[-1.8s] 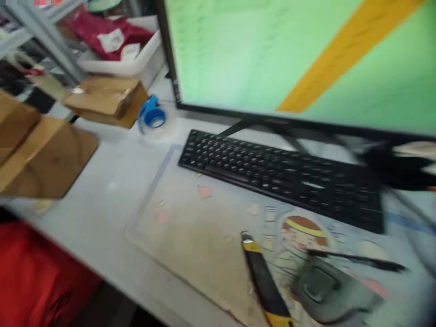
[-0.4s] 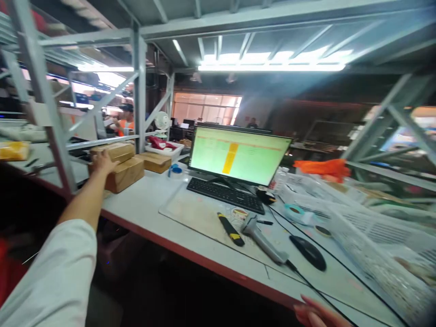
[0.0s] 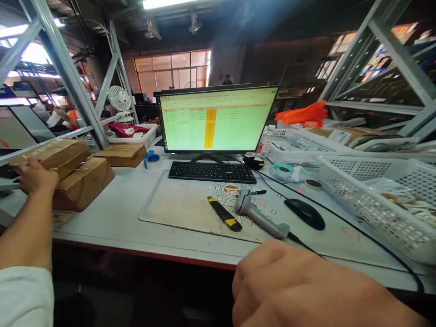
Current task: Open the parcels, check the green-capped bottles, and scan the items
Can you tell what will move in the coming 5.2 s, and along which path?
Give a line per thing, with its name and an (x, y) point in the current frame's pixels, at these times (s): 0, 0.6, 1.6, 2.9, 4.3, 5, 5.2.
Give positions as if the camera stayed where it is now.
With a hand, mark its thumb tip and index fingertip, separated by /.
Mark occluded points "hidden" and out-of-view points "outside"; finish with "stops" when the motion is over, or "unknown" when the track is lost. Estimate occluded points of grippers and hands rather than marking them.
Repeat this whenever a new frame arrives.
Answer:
small taped cardboard parcel: (54, 158) (139, 179) (179, 201) (179, 199) (166, 209) (176, 215) (182, 215)
gray barcode scanner: (259, 215) (250, 209) (241, 222) hidden (276, 240) stops
black and yellow utility knife: (224, 213) (224, 213) (224, 213) (224, 213) (208, 225) (252, 216) (248, 220)
left hand: (59, 167)/(38, 162) (116, 198)/(111, 184) (141, 192)/(146, 191) (169, 225)/(154, 206) (158, 238)/(166, 208) (161, 240)/(154, 216) (168, 239)/(161, 220)

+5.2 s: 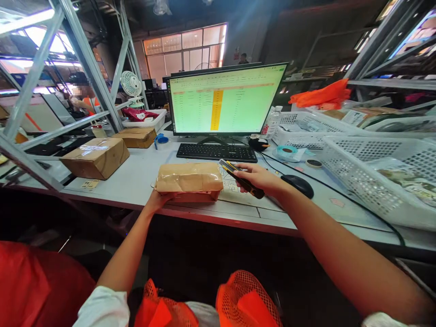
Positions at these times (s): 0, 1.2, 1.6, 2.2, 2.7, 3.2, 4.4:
black and yellow utility knife: (242, 180) (258, 178) (162, 177) (208, 188) (234, 194) (243, 199) (243, 199)
left hand: (177, 192)/(172, 182) (177, 197)/(167, 181) (176, 195)/(167, 179) (176, 199)/(168, 179) (176, 193)/(172, 176) (183, 190)/(179, 176) (178, 185)/(181, 179)
right hand: (229, 172)/(230, 172) (245, 186)/(245, 181) (169, 179)/(169, 179) unknown

